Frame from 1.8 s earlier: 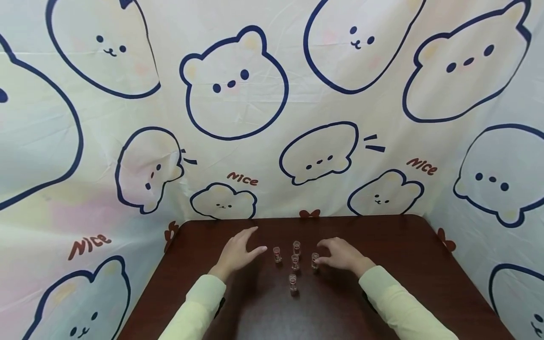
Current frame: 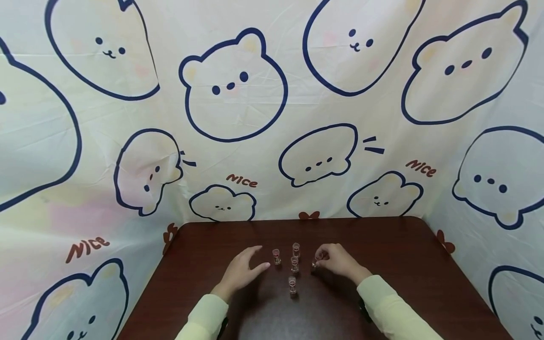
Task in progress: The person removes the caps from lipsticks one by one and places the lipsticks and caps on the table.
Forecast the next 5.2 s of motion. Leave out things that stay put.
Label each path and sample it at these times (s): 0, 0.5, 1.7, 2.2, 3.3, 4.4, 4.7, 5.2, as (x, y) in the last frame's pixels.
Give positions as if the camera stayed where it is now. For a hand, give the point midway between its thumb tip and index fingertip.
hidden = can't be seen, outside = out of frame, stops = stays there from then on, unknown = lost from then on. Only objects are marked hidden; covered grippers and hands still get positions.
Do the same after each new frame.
silver lipstick tube: (314, 263) (315, 253) (302, 234) (298, 230) (294, 225) stops
clear lipstick cap: (319, 256) (321, 247) (312, 231) (309, 227) (305, 224) stops
left hand: (260, 255) (261, 252) (270, 236) (276, 233) (286, 227) stops
right hand: (311, 261) (312, 250) (307, 233) (305, 228) (300, 224) stops

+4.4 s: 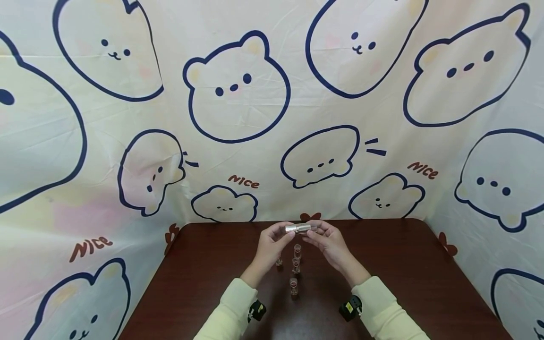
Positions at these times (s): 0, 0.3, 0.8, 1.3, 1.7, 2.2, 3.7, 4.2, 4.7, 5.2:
silver lipstick tube: (295, 228) (295, 228) (294, 229) (294, 231) (284, 228) (283, 229) (272, 231) (264, 232) (254, 231) (245, 233)
clear lipstick cap: (306, 227) (306, 227) (306, 228) (306, 230) (315, 225) (315, 225) (345, 223) (359, 225) (373, 228) (386, 232)
left hand: (289, 229) (289, 229) (288, 230) (287, 232) (276, 230) (274, 231) (267, 233) (258, 236) (248, 235) (240, 238)
right hand: (301, 227) (301, 227) (300, 228) (300, 230) (310, 225) (311, 225) (341, 222) (356, 225) (371, 229) (384, 232)

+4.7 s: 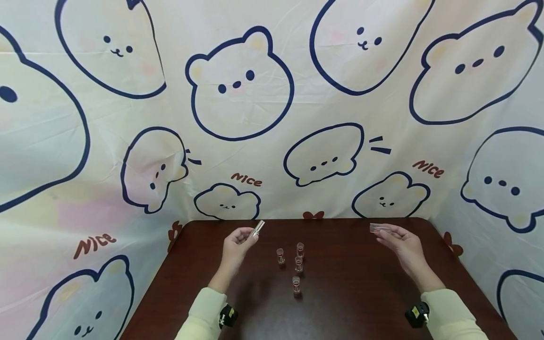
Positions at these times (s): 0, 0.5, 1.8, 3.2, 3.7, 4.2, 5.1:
silver lipstick tube: (257, 230) (248, 232) (226, 235) (213, 249) (211, 253) (208, 258) (200, 267)
clear lipstick cap: (377, 228) (391, 232) (406, 244) (413, 262) stops
left hand: (251, 234) (242, 236) (222, 238) (210, 253) (208, 257) (203, 262) (195, 270)
right hand: (375, 228) (388, 232) (404, 244) (409, 261) (407, 266) stops

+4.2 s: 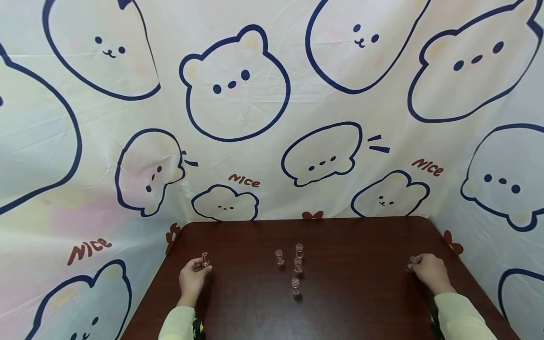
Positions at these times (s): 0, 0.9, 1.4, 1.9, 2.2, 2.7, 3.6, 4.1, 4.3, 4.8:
silver lipstick tube: (206, 261) (198, 269) stops
left hand: (201, 264) (193, 273) stops
right hand: (406, 266) (406, 267) (406, 267) (406, 267) (405, 267) (404, 250) (339, 246) (311, 266) (304, 273) (292, 285)

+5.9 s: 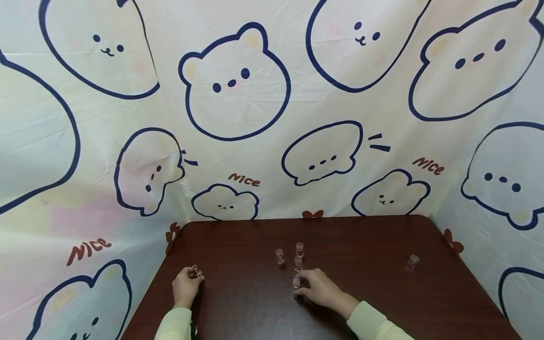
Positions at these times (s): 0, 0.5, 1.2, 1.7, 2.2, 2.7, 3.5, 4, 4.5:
silver lipstick tube: (297, 288) (299, 282) (303, 265) (312, 247) (312, 239) (314, 229) (314, 221) (315, 218) (311, 218)
clear lipstick cap: (297, 281) (300, 274) (309, 258) (320, 243) (322, 234) (325, 226) (326, 219) stops
left hand: (193, 275) (193, 274) (192, 272) (190, 259) (198, 246) (216, 234) (249, 227) (266, 223) (280, 222)
right hand: (289, 288) (293, 281) (300, 263) (309, 247) (314, 236) (318, 227) (320, 220) (320, 216) (316, 217)

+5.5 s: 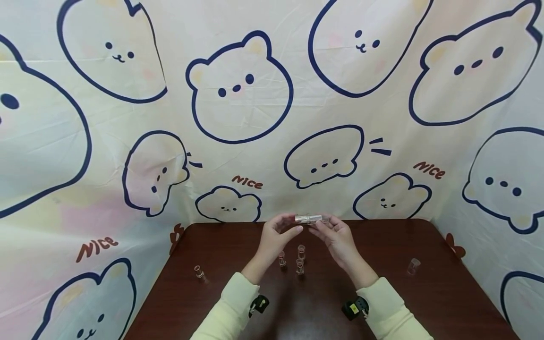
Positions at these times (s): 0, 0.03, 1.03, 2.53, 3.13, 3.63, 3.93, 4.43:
silver lipstick tube: (305, 219) (305, 219) (301, 221) (287, 218) (281, 220) (277, 222) (271, 222) (265, 223)
clear lipstick cap: (317, 218) (317, 218) (313, 220) (324, 218) (333, 220) (346, 221) (356, 221) (370, 222)
left hand: (294, 221) (294, 221) (296, 222) (279, 220) (274, 221) (268, 221) (264, 222) (258, 221)
right hand: (310, 218) (310, 219) (305, 220) (321, 216) (328, 217) (342, 220) (351, 220) (365, 221)

